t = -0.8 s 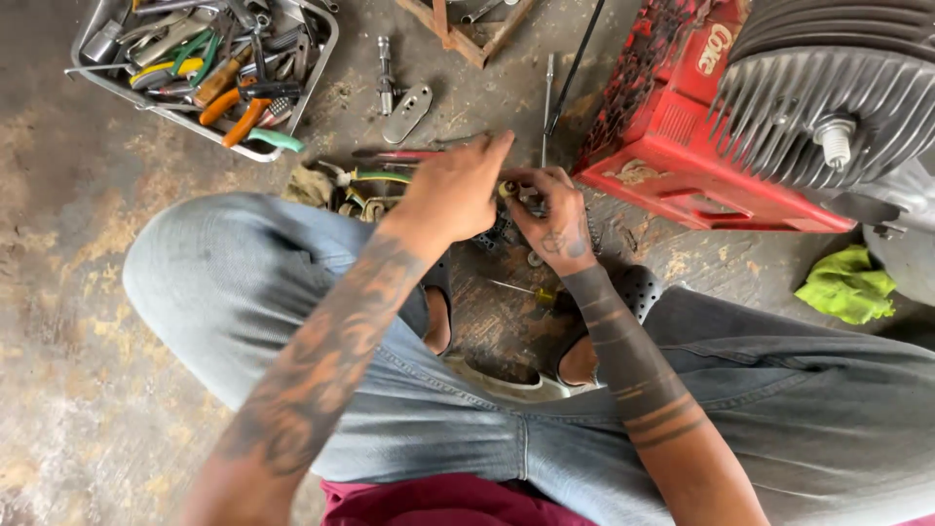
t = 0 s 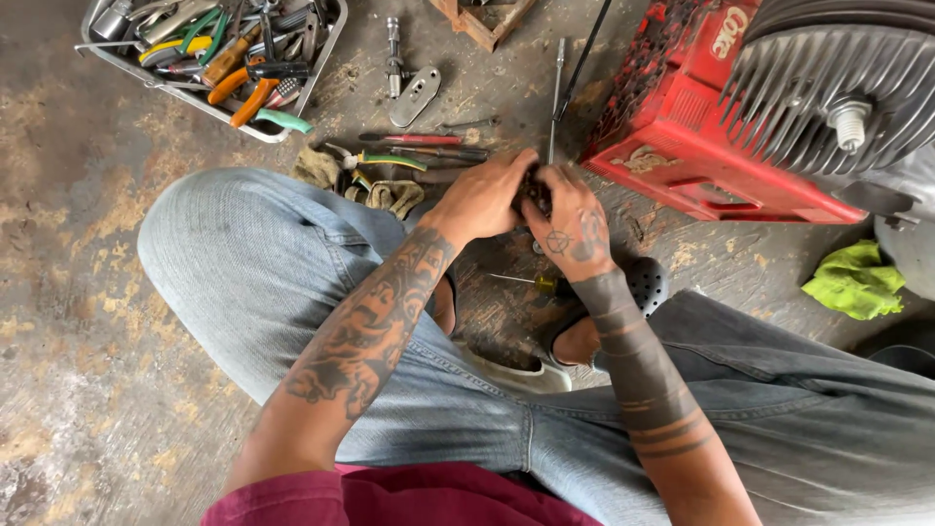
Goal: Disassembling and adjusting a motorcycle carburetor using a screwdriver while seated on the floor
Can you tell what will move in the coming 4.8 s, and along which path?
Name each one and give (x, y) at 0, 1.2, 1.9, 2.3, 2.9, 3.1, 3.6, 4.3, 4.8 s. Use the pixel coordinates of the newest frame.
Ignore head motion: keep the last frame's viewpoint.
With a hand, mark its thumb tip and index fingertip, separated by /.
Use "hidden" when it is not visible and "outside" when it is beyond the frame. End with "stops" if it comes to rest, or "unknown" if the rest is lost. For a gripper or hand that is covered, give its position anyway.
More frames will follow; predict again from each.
yellow-and-black handled screwdriver: (535, 193) (528, 207) (530, 211) (527, 211) (525, 211) (525, 210) (523, 208) (525, 214) (528, 215)
left hand: (515, 208)/(531, 157) (510, 224)/(518, 203) (508, 228)/(524, 204) (504, 226)/(514, 215) (508, 228)/(517, 215) (511, 229)/(524, 208) (513, 228)/(513, 214) stops
right hand: (526, 203)/(535, 182) (508, 213)/(528, 192) (513, 218)/(525, 190) (506, 217)/(524, 191) (506, 220)/(522, 198) (515, 218)/(519, 201) (520, 214)/(516, 205) (519, 226)/(517, 202) (516, 224)/(522, 203)

